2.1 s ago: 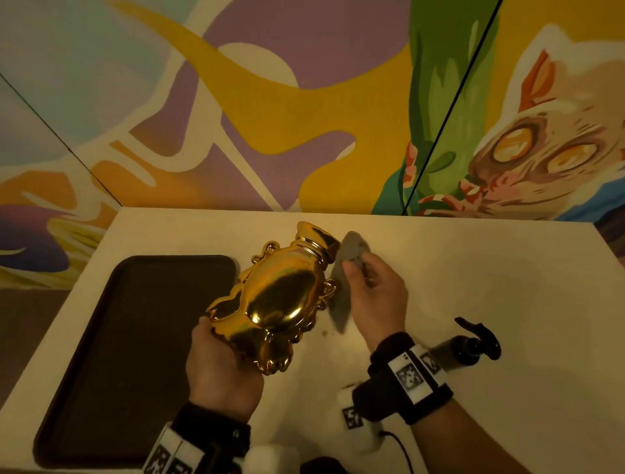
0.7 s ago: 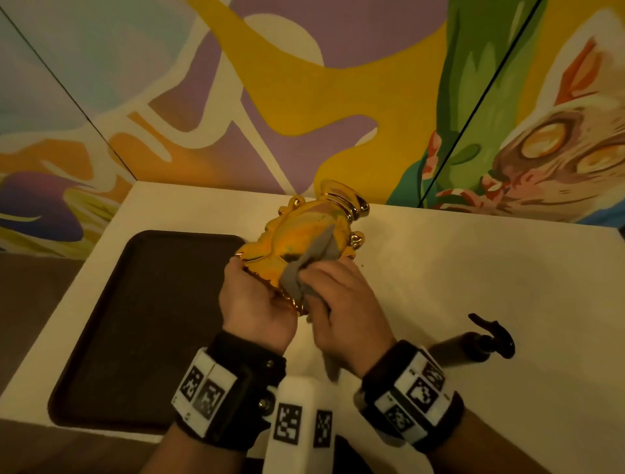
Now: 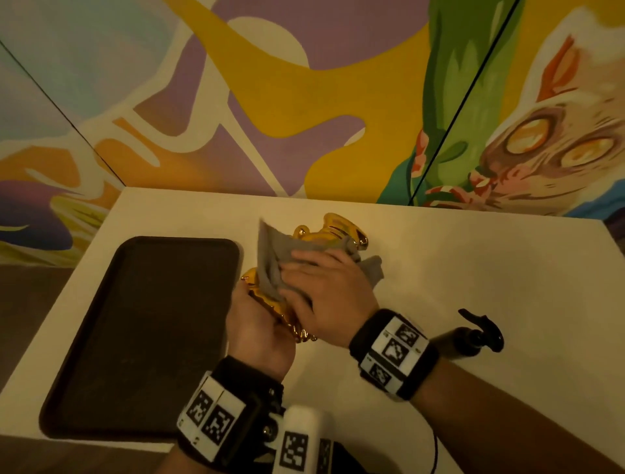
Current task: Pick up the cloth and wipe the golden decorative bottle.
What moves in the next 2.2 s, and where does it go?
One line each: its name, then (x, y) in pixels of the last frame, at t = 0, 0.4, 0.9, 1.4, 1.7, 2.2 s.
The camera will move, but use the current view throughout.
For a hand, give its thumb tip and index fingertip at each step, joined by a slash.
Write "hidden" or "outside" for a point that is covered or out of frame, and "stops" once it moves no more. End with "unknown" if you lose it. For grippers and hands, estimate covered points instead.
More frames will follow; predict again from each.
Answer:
golden decorative bottle: (305, 269) (304, 283) (303, 300) (319, 313) (319, 316) (324, 315)
grey cloth: (298, 259) (302, 263) (408, 272) (421, 300) (416, 316) (412, 321)
right hand: (284, 289)/(279, 283) (297, 284)/(294, 270) (434, 244)/(416, 247) (464, 274)/(436, 266) (448, 291)/(424, 282) (443, 300)/(417, 289)

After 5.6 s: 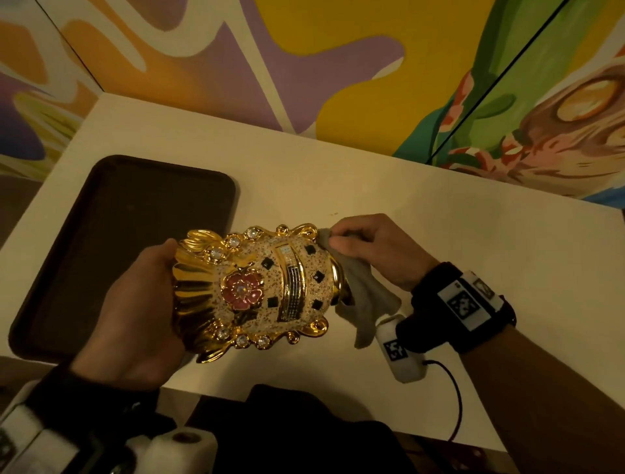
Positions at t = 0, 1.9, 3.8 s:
grey cloth: (359, 288) (353, 271) (350, 288)
left hand: (189, 265)/(205, 254) (187, 242)/(220, 259) (193, 253)/(223, 261)
right hand: (327, 242)/(323, 248) (336, 238)/(336, 241) (329, 246)/(331, 254)

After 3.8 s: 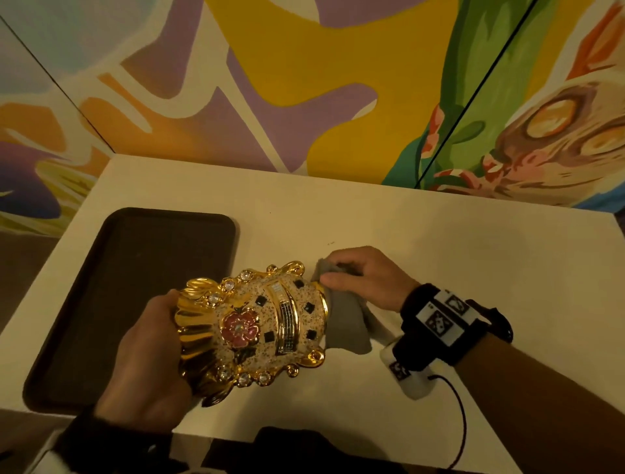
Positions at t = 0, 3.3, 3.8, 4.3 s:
golden decorative bottle: (262, 327) hidden hidden (296, 269)
grey cloth: (344, 313) (373, 269) (403, 198) (401, 228)
right hand: (320, 275)/(324, 282) (400, 234)/(387, 225) (372, 208)/(381, 186) (406, 169)/(410, 178)

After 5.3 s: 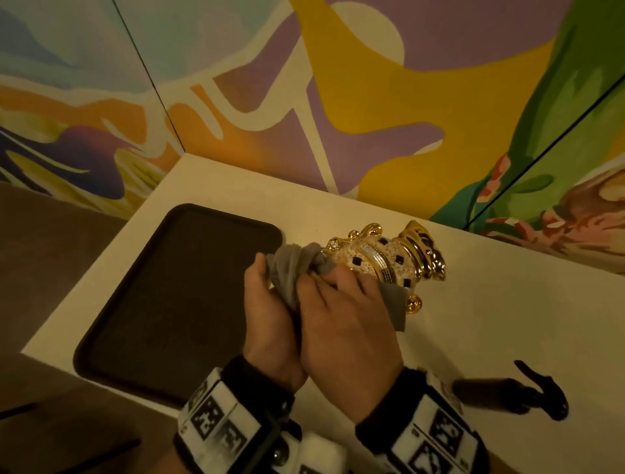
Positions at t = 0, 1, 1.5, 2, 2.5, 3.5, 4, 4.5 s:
golden decorative bottle: (363, 269) (348, 268) (356, 253) (364, 263) (338, 263) (327, 221) (339, 224) (346, 232)
grey cloth: (303, 271) (291, 274) (289, 260) (302, 274) (285, 263) (308, 299) (325, 300) (313, 293)
left hand: (271, 257)/(330, 263) (259, 257)/(323, 262) (264, 242)/(322, 243) (271, 250)/(335, 256) (255, 240)/(319, 250) (268, 233)/(308, 219) (282, 229)/(318, 216) (272, 235)/(318, 229)
right hand: (302, 307)/(299, 286) (300, 301)/(290, 293) (297, 259)/(290, 257) (304, 277)/(303, 272) (280, 298)/(275, 279) (324, 340)/(310, 316) (333, 349)/(318, 317) (326, 329)/(313, 295)

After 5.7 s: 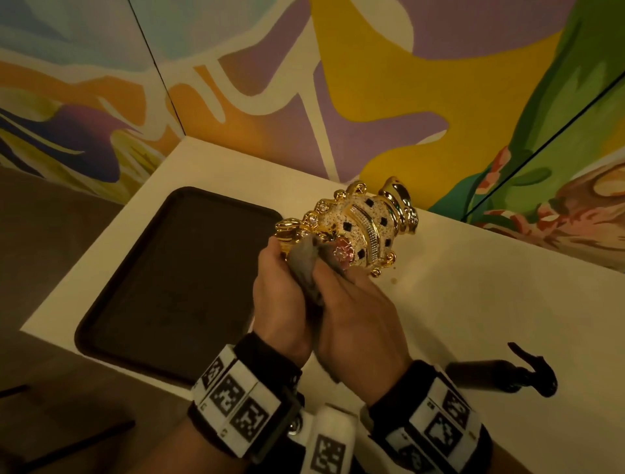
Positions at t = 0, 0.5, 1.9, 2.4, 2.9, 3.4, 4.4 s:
golden decorative bottle: (350, 233) (327, 237) (336, 218) (337, 228) (350, 241) (367, 253) (375, 320)
grey cloth: (307, 266) (364, 308) (312, 284) (340, 295) (352, 333) (391, 328) (393, 296)
left hand: (278, 237)/(323, 241) (280, 242)/(292, 237) (296, 262)/(304, 245) (305, 258)/(308, 252) (308, 246)/(319, 247) (298, 235)/(325, 237) (339, 237)/(370, 270)
right hand: (314, 307)/(301, 263) (389, 298)/(379, 256) (328, 332)/(312, 281) (364, 331)/(340, 285) (369, 339)/(349, 315) (405, 316)/(394, 290) (363, 279)/(364, 254)

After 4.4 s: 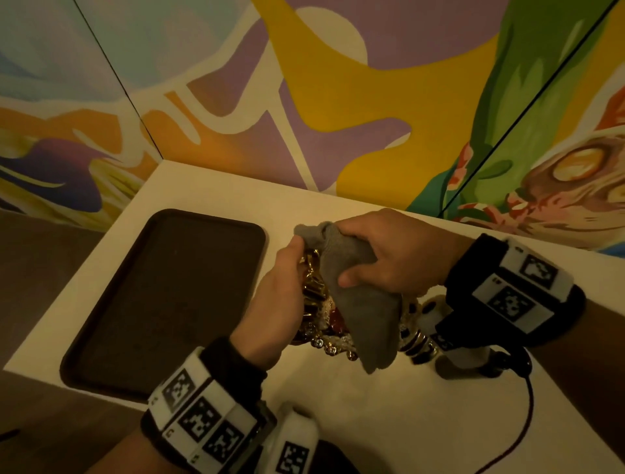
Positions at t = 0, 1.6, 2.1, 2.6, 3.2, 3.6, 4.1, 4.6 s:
golden decorative bottle: (342, 318) (322, 297) (291, 282) (300, 278) (327, 296) (361, 284) (379, 267) (376, 275)
grey cloth: (359, 293) (347, 292) (422, 233) (383, 296) (384, 261) (397, 298) (374, 346) (399, 368)
left hand: (304, 242)/(333, 271) (273, 223)/(300, 255) (229, 264)/(259, 266) (242, 269)/(265, 266) (273, 240)/(296, 260) (336, 220)/(329, 274) (379, 229)/(363, 249) (388, 253)/(369, 256)
right hand: (330, 280)/(329, 256) (335, 266)/(328, 255) (414, 235)/(414, 231) (400, 307)/(390, 285) (373, 272)/(364, 269) (401, 285)/(386, 285) (390, 323)/(382, 329) (412, 347)/(403, 347)

